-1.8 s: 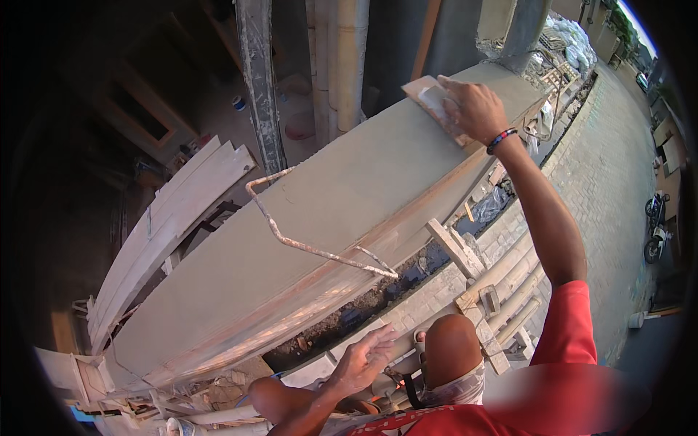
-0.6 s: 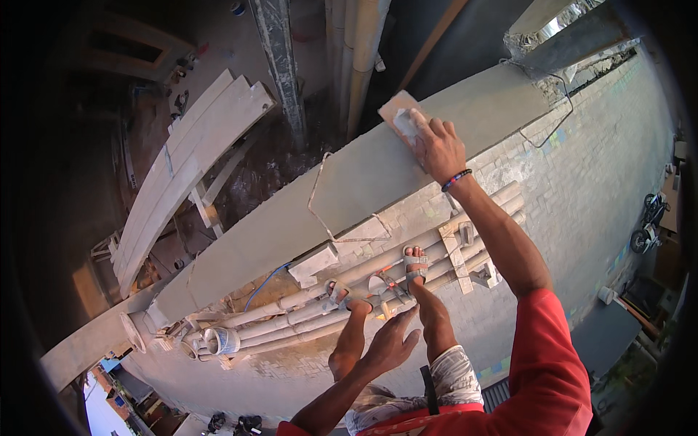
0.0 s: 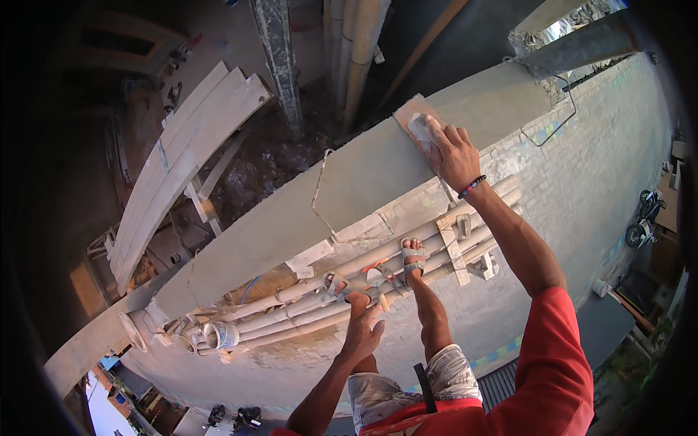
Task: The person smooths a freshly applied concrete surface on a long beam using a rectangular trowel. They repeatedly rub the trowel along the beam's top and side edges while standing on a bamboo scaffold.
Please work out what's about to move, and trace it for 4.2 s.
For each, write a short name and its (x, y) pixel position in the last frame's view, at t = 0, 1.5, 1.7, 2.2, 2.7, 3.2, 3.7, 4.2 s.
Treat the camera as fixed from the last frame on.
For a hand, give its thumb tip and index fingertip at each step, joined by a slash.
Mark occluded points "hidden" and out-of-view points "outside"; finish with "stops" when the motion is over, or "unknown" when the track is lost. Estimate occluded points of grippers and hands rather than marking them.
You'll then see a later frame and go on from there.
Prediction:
rectangular wooden trowel: (424, 130) (399, 123) (432, 132) (401, 124) (413, 113) (441, 128) (444, 170) (480, 134)
left hand: (381, 321)/(376, 303) (366, 356)/(354, 351) (362, 352)/(350, 349) (355, 346)/(343, 344) (352, 345)/(339, 343) (352, 344)/(339, 342) (348, 342)/(336, 340) (344, 339)/(331, 336)
right hand: (434, 144)/(433, 116) (418, 129)/(409, 101) (441, 141)/(438, 112) (417, 133)/(410, 104) (422, 121)/(417, 92) (443, 135)/(444, 106) (456, 184)/(455, 158) (485, 144)/(493, 119)

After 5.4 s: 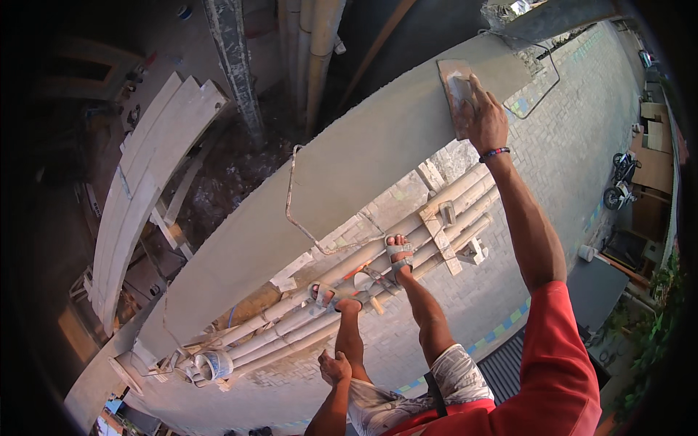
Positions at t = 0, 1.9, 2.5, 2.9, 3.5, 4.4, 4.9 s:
rectangular wooden trowel: (459, 98) (447, 123) (430, 125) (425, 126) (434, 105) (387, 129) (396, 110)
right hand: (466, 106)/(473, 80) (457, 129)/(456, 98) (440, 133)/(435, 102) (437, 135)/(432, 105) (442, 112)/(440, 81) (408, 140)/(393, 110) (411, 115)/(401, 84)

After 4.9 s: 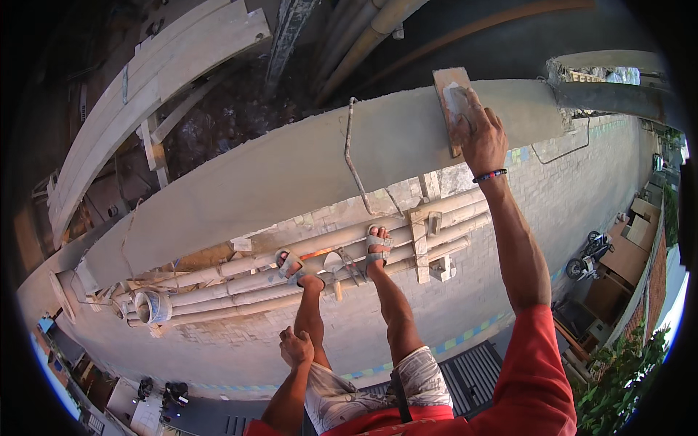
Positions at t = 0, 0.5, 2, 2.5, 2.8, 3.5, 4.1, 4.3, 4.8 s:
rectangular wooden trowel: (456, 109) (520, 118) (462, 115) (515, 101) (499, 139) (512, 112) (490, 155) (493, 119) (426, 138)
left hand: (302, 332)/(289, 329) (301, 332)/(288, 328) (287, 325)/(275, 321) (278, 319)/(267, 315) (285, 321)/(271, 316) (294, 327)/(280, 322) stops
right hand: (466, 120)/(471, 90) (523, 121)/(536, 105) (455, 126)/(470, 107) (508, 101)/(527, 97) (490, 156)/(511, 136) (507, 126)/(523, 105) (489, 178)/(505, 152) (494, 136)/(508, 110) (427, 164)/(437, 131)

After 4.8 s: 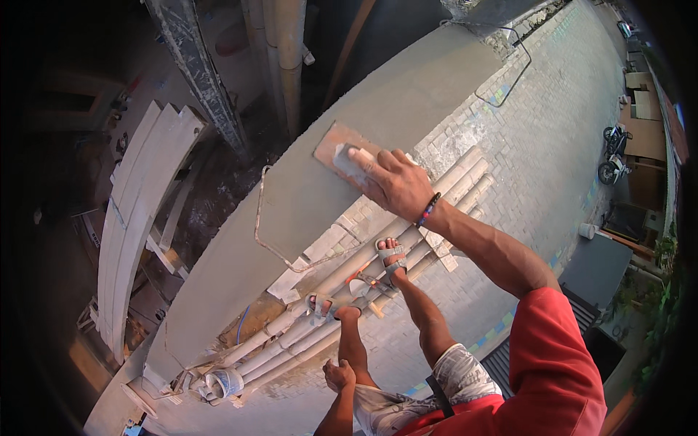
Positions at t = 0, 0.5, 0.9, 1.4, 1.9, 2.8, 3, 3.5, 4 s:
rectangular wooden trowel: (351, 160) (411, 123) (418, 101) (424, 126) (382, 117) (331, 179) (401, 154) (376, 146) (321, 179)
right hand: (368, 182)/(355, 150) (432, 144)/(426, 109) (435, 122)/(430, 88) (436, 147)/(436, 114) (392, 131)/(388, 95) (351, 197)/(333, 169) (416, 168)/(406, 136) (393, 162)/(381, 131) (349, 195)/(324, 170)

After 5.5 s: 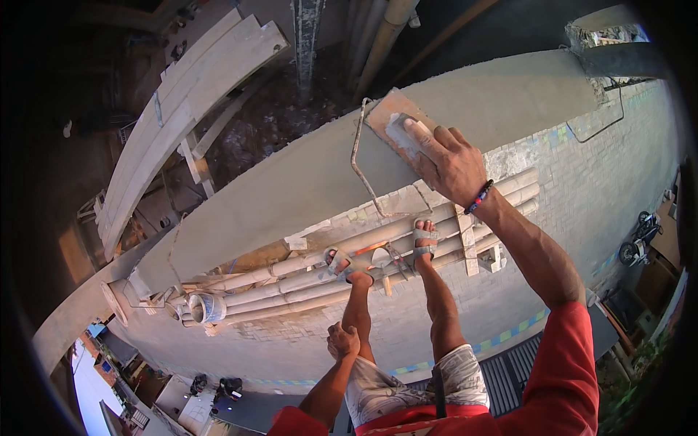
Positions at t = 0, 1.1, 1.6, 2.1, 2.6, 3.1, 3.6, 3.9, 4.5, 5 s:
rectangular wooden trowel: (402, 131) (513, 95) (474, 138) (518, 126) (549, 123) (559, 93) (557, 109) (495, 100) (529, 105) (551, 83)
left hand: (351, 328)/(339, 324) (351, 331)/(340, 328) (347, 329)/(336, 326) (345, 328)/(335, 325) (394, 312)/(384, 293) (482, 198)/(465, 155) (459, 164)/(446, 124) (451, 162)/(436, 121) (453, 166)/(440, 119) (457, 167)/(445, 119)
right hand: (421, 159)/(408, 124) (523, 105)/(528, 75) (489, 162)/(488, 130) (524, 149)/(532, 119) (550, 138)/(561, 113) (552, 107)/(564, 90) (550, 117)/(563, 104) (491, 120)/(495, 93) (530, 127)/(537, 100) (551, 101)/(561, 79)

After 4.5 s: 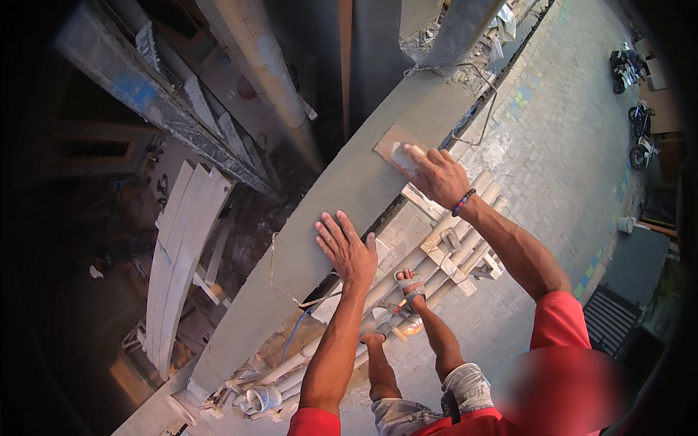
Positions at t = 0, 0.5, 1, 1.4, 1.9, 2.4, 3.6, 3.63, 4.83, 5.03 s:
rectangular wooden trowel: (402, 155) (417, 115) (453, 118) (454, 119) (448, 108) (418, 107) (393, 157) (385, 153) (358, 203) (330, 189)
right hand: (415, 173)/(407, 146) (427, 132)/(424, 104) (458, 130)/(464, 104) (458, 134)/(465, 108) (451, 124)/(456, 98) (425, 119)/(422, 91) (401, 169)/(398, 144) (389, 171)/(385, 145) (372, 218)/(355, 196) (351, 207)/(334, 184)

